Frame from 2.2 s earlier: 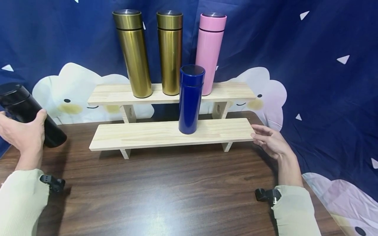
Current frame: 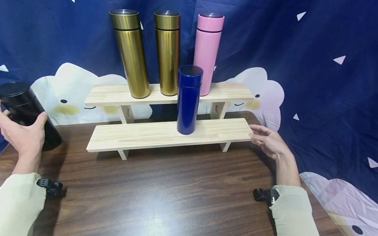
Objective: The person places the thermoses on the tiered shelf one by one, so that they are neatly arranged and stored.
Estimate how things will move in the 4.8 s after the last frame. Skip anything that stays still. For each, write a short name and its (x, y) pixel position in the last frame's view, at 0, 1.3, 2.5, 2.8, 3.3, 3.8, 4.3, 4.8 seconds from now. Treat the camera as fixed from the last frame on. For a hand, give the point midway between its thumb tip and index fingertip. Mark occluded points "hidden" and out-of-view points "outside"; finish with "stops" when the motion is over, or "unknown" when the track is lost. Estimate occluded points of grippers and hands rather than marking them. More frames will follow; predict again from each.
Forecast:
black thermos: (32, 116) (54, 100) (102, 103) (116, 103) (128, 101) (141, 99) (147, 99) (150, 99)
left hand: (25, 107) (58, 92) (108, 97) (121, 96) (133, 90) (144, 87) (149, 86) (152, 87)

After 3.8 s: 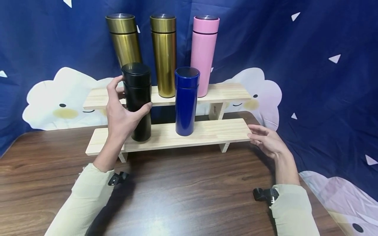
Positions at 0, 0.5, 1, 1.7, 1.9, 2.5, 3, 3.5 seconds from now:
black thermos: (139, 102) (145, 101) (148, 101) (151, 101) stops
left hand: (141, 90) (147, 88) (149, 89) (152, 89) stops

